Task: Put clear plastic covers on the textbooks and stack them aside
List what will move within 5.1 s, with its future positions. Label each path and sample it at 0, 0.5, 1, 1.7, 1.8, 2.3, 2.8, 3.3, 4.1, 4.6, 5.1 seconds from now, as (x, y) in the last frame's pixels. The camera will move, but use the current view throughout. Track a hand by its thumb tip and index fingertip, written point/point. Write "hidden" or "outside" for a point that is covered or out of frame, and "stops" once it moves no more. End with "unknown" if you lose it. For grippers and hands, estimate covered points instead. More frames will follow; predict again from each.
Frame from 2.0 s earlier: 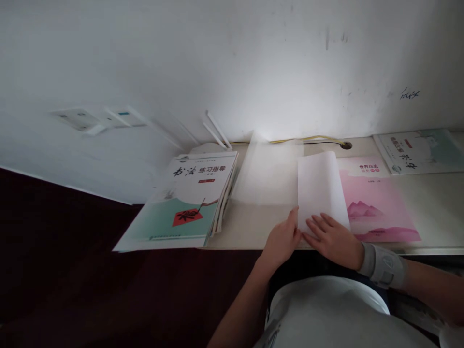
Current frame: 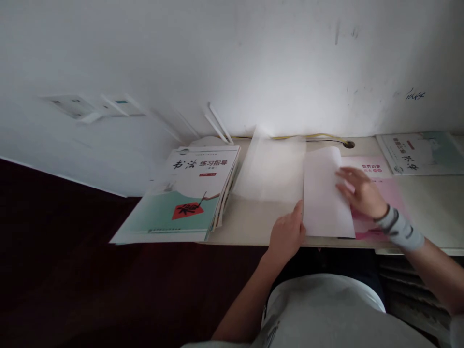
pink history workbook: (349, 195) (348, 198) (351, 197) (352, 197) (349, 195) (346, 199) (338, 199) (333, 200) (334, 200) (366, 200) (368, 203)
clear plastic book cover: (359, 195) (357, 202) (360, 197) (360, 197) (359, 192) (354, 201) (345, 201) (341, 202) (342, 207) (369, 198) (373, 202)
left hand: (298, 225)/(301, 202) (298, 226)/(302, 210) (298, 225)/(300, 208) (298, 225)/(301, 206) (297, 225)/(301, 206) (318, 231)/(317, 214) (318, 237)/(321, 233) (305, 237)/(309, 235) (262, 215)/(264, 219) (347, 165)/(352, 157) (384, 194)/(376, 171)
right hand: (337, 187)/(334, 175) (321, 168)/(325, 155) (316, 241)/(308, 237) (312, 236)/(305, 230) (328, 204)/(321, 194) (319, 165)/(324, 151) (324, 154)/(325, 151) (317, 166)/(318, 156) (318, 188)/(323, 169) unknown

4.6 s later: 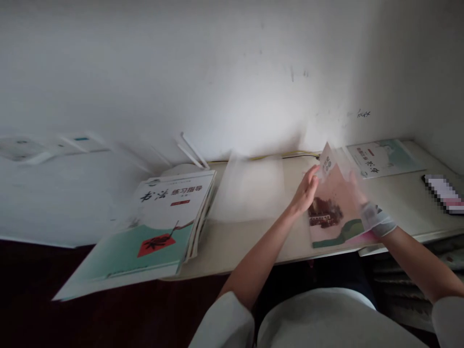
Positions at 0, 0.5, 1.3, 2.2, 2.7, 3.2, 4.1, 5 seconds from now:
pink history workbook: (336, 205) (341, 208) (341, 220) (335, 217) (334, 213) stops
clear plastic book cover: (338, 203) (345, 206) (342, 216) (337, 213) (334, 210) stops
left hand: (314, 176)/(320, 168) (353, 197)/(345, 177) unknown

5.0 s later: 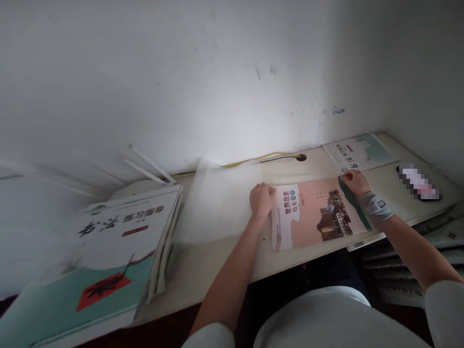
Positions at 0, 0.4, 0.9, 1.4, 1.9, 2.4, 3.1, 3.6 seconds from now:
pink history workbook: (320, 213) (318, 209) (316, 210) (322, 213) (321, 214) (319, 212) (314, 229) (319, 223)
clear plastic book cover: (320, 210) (318, 208) (316, 209) (322, 212) (320, 212) (319, 211) (314, 230) (315, 226)
left hand: (273, 190)/(275, 191) (271, 180)/(270, 181) (275, 184)/(275, 181) (281, 184)/(281, 180) (301, 192)/(295, 182) (327, 224)/(325, 207) (307, 242)/(303, 233) (263, 233)/(277, 218)
right hand: (342, 177)/(345, 177) (343, 170)/(345, 164) (347, 173)/(346, 172) (337, 175)/(339, 174) (321, 194)/(318, 181) (323, 190)/(325, 179) (328, 198)/(324, 193) (329, 197)/(329, 211)

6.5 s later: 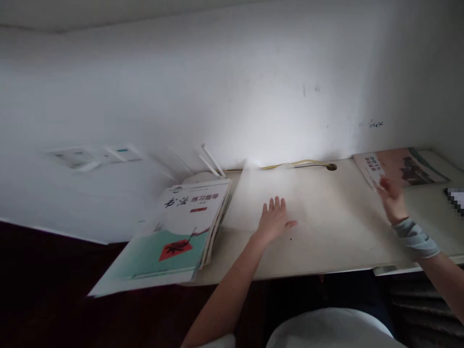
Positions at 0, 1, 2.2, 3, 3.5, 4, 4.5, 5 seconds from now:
clear plastic book cover: (265, 199) (275, 204) (313, 219) (322, 217) stops
green and white calligraphy book: (175, 235) (175, 235) (175, 235) (169, 236) (157, 209) (284, 215) stops
left hand: (296, 220)/(287, 200) (273, 233)/(276, 238) (269, 250)/(242, 237) (212, 235)/(200, 225) (91, 255)/(104, 240) (260, 214)/(263, 207) (252, 218)/(254, 212) (257, 220)/(254, 212)

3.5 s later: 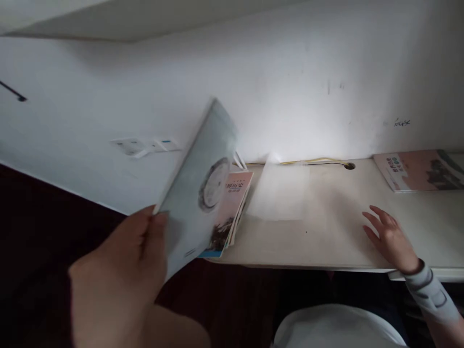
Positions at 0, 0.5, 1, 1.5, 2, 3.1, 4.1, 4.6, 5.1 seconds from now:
clear plastic book cover: (325, 215) (325, 215) (325, 215) (325, 215) (325, 215) (325, 215) (337, 211) (334, 215) (333, 214)
green and white calligraphy book: (199, 189) (300, 208) (296, 209) (299, 210) (300, 209) (314, 207) (317, 210) (322, 214) (320, 215)
left hand: (159, 217)/(165, 208) (279, 204)/(280, 199) (270, 208)/(272, 203) (275, 210)/(272, 203) (276, 209)/(277, 204) (360, 232)/(350, 207) (371, 231)/(357, 208) (375, 245)/(370, 222) (360, 197)/(357, 182)

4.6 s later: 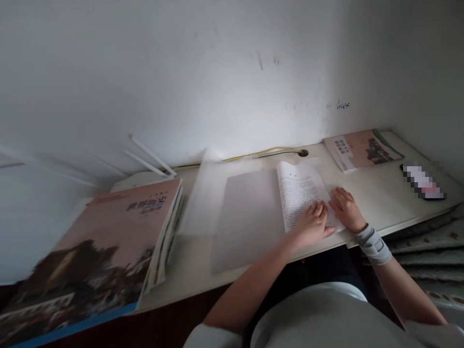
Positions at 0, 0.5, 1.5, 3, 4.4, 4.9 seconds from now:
green and white calligraphy book: (280, 211) (280, 211) (278, 213) (285, 212) (291, 214) (293, 213)
left hand: (333, 229)/(327, 208) (316, 185)/(312, 170) (317, 185)/(313, 170) (265, 205)/(257, 191) (325, 240)/(334, 229) unknown
right hand: (331, 201)/(331, 192) (323, 212)/(328, 194) (321, 214)/(325, 195) (326, 227)/(318, 219) (342, 202)/(343, 188) (312, 219)/(311, 196)

